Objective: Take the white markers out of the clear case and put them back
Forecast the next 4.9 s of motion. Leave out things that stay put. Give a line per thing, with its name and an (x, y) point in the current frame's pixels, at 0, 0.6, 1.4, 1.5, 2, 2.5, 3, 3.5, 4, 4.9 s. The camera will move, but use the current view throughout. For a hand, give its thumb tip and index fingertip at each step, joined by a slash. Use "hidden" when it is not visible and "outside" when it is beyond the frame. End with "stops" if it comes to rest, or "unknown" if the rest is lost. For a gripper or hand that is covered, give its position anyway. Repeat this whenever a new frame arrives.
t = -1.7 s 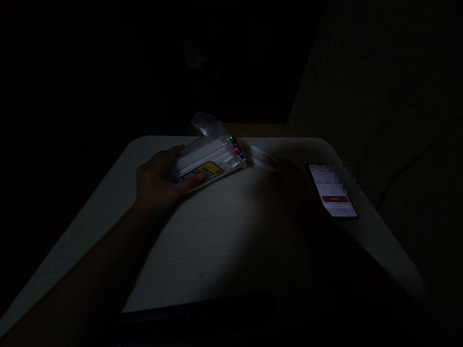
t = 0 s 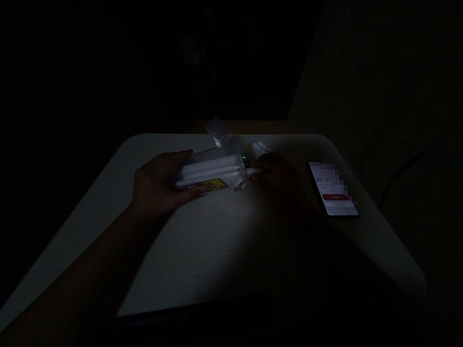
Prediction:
clear plastic marker case: (208, 170) (201, 162) (196, 155) (197, 155) (196, 155) (204, 161) (211, 172) (208, 171) (203, 167) (194, 153)
white marker with pink tip: (230, 173) (242, 157) (267, 159) (266, 159) (265, 158) (259, 147) stops
white marker with dark blue tip: hidden hidden hidden hidden hidden hidden hidden (229, 175) (234, 165) (262, 161)
left hand: (206, 190)/(194, 152) (199, 178)/(182, 147) (194, 169)/(174, 143) (195, 169)/(174, 143) (194, 169)/(174, 143) (202, 177)/(183, 146) (207, 194)/(193, 154) (206, 193)/(195, 153) (203, 185)/(187, 150) (194, 168)/(174, 143)
right hand: (254, 175)/(251, 168) (279, 161)/(275, 155) (272, 174)/(276, 171) (271, 176)/(275, 167) (270, 173)/(273, 159) (275, 163)/(276, 144) (241, 190)/(240, 178) (246, 181)/(248, 168) (268, 167)/(262, 159) (270, 173)/(267, 166)

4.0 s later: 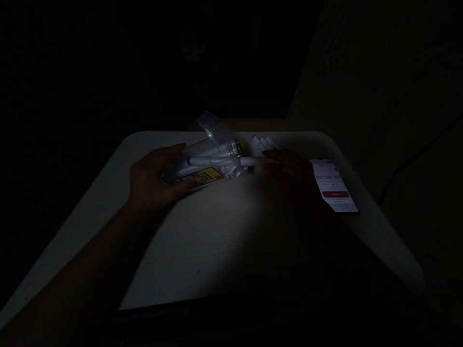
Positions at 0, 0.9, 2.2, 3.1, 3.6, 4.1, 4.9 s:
clear plastic marker case: (202, 164) (193, 150) (196, 152) (213, 171) (211, 171) (210, 171) (201, 164)
white marker with dark blue tip: (233, 161) (261, 158) (260, 152) (263, 155) stops
left hand: (202, 181)/(186, 147) (193, 165)/(173, 140) (194, 167)/(173, 140) (208, 190)/(197, 152) (208, 190)/(196, 152) (207, 190)/(196, 152) (202, 181)/(184, 145)
right hand: (267, 164)/(261, 156) (269, 170)/(266, 163) (270, 173)/(260, 164) (253, 179)/(241, 156) (248, 175)/(236, 160) (247, 175)/(243, 171) (263, 166)/(257, 159)

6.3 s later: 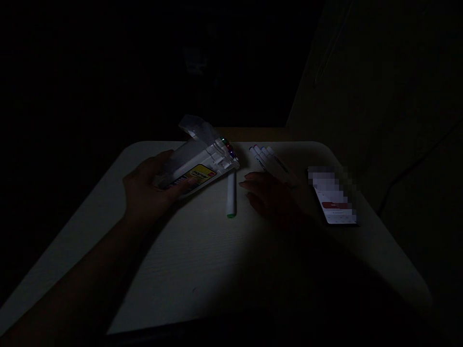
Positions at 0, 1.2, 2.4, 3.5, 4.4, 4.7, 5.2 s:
clear plastic marker case: (195, 166) (199, 166) (199, 166) (199, 167) (199, 166) (199, 166) (205, 177)
white marker with green tip: (231, 193) (201, 204) (213, 194) (226, 187) (253, 178) (253, 165) (253, 163)
left hand: (193, 179)/(172, 152) (197, 180)/(177, 152) (199, 181)/(178, 152) (198, 181)/(178, 153) (198, 181)/(177, 153) (196, 181)/(177, 153) (202, 197)/(188, 160)
right hand: (250, 195)/(239, 185) (214, 242)/(200, 218) (218, 227)/(213, 208) (225, 213)/(225, 196) (242, 198)/(248, 185) (245, 196)/(251, 180) (253, 191)/(243, 175)

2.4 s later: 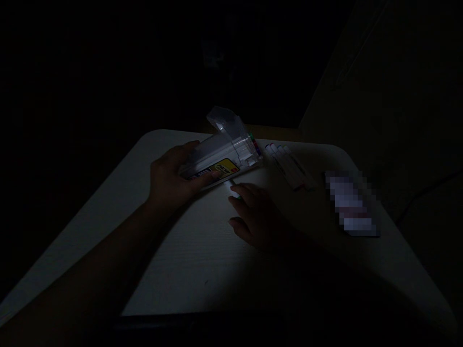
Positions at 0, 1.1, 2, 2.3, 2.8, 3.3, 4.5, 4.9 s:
clear plastic marker case: (219, 159) (218, 160) (218, 158) (218, 159) (224, 171) (224, 174) (208, 155) (211, 155)
white marker with green tip: (230, 188) (242, 182) (269, 176) (271, 163) (274, 155) stops
left hand: (218, 174)/(200, 143) (216, 173)/(199, 144) (216, 173)/(199, 143) (215, 174)/(198, 144) (220, 190)/(210, 152) (219, 191)/(214, 154) (207, 168)/(188, 142) (209, 169)/(190, 142)
right hand: (233, 222)/(229, 202) (240, 209)/(240, 191) (257, 195)/(263, 183) (260, 193)/(266, 178) (273, 188)/(264, 172) (259, 196)/(255, 182) (268, 191)/(266, 186) (256, 197)/(256, 184)

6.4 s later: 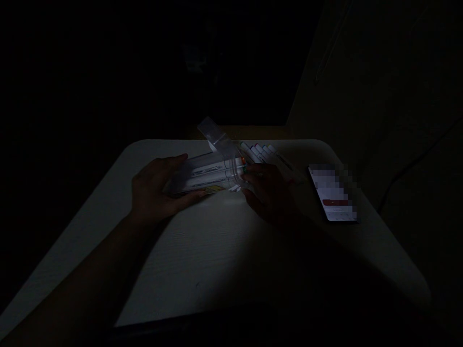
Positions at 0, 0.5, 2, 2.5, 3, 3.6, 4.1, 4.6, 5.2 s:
clear plastic marker case: (203, 173) (205, 176) (194, 169) (182, 155) (182, 153) (193, 162) (195, 165) stops
white marker with red tip: hidden hidden (238, 168) (245, 162) (239, 182) (249, 173) (250, 168) (253, 167) (253, 164)
left hand: (204, 194)/(188, 157) (205, 196)/(191, 158) (198, 185)/(178, 151) (183, 170)/(162, 150) (186, 168)/(161, 148) (192, 178)/(172, 150) (195, 181)/(175, 152) (194, 182)/(175, 152) (198, 185)/(175, 151)
right hand: (245, 192)/(240, 180) (245, 195)/(236, 184) (256, 181)/(254, 170) (257, 184)/(254, 179) (249, 197)/(245, 190) (256, 187)/(250, 180) (258, 184)/(250, 167) (264, 181)/(256, 165) (265, 176)/(266, 157)

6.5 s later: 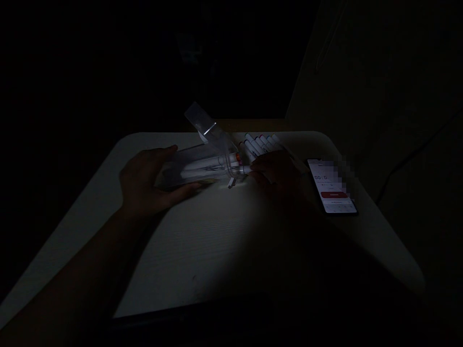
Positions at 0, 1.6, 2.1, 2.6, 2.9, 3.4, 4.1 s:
clear plastic marker case: (196, 165) (178, 150) (180, 150) (186, 155) (195, 161) (201, 170) (203, 171)
white marker with dark green tip: (221, 171) (241, 167) (236, 168) (248, 162) (252, 172) hidden hidden
left hand: (199, 189)/(176, 148) (182, 165)/(153, 141) (183, 166)/(156, 140) (189, 170)/(161, 142) (198, 185)/(174, 145) (205, 193)/(185, 150) (205, 194)/(186, 152)
right hand: (253, 172)/(247, 170) (254, 182)/(248, 177) (238, 195)/(237, 181) (243, 184)/(244, 169) (254, 179)/(245, 149) (240, 187)/(230, 175) (242, 189)/(233, 182)

